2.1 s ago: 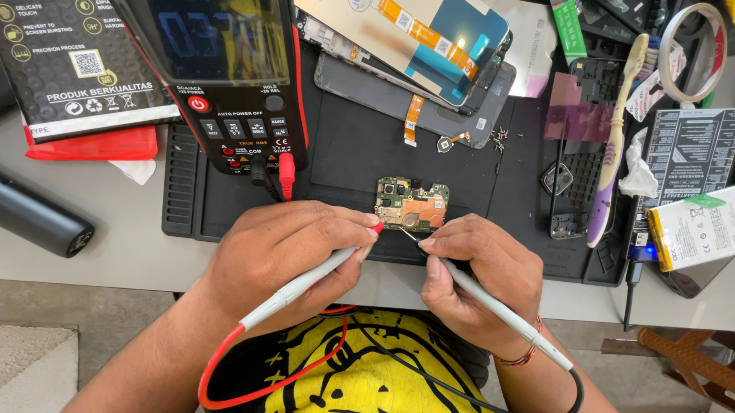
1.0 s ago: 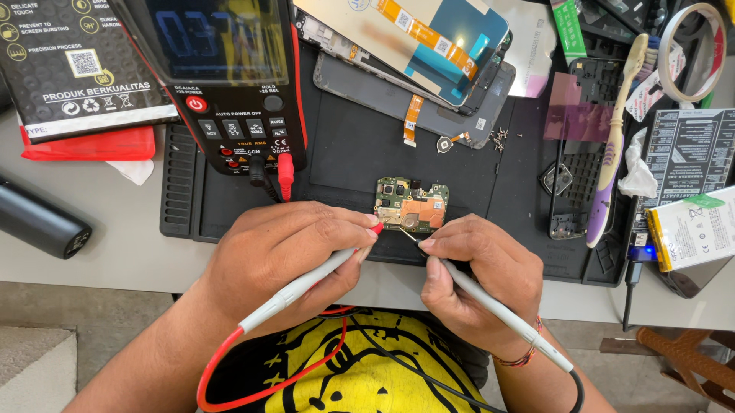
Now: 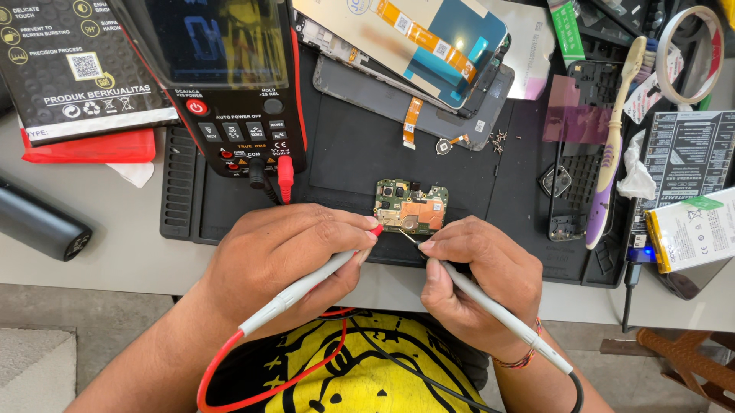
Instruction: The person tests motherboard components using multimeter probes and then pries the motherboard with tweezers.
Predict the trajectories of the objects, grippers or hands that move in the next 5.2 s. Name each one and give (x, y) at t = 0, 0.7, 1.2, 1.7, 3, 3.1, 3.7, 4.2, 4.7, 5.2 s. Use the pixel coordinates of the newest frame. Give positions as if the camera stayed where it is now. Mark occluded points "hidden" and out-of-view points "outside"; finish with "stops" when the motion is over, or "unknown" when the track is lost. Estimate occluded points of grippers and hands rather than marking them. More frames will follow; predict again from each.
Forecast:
grey multimeter probe with red tip and red lead: (308, 281) (308, 281) (309, 281) (309, 281) (309, 282) (309, 282) (312, 286) (313, 289) (322, 274) (321, 268)

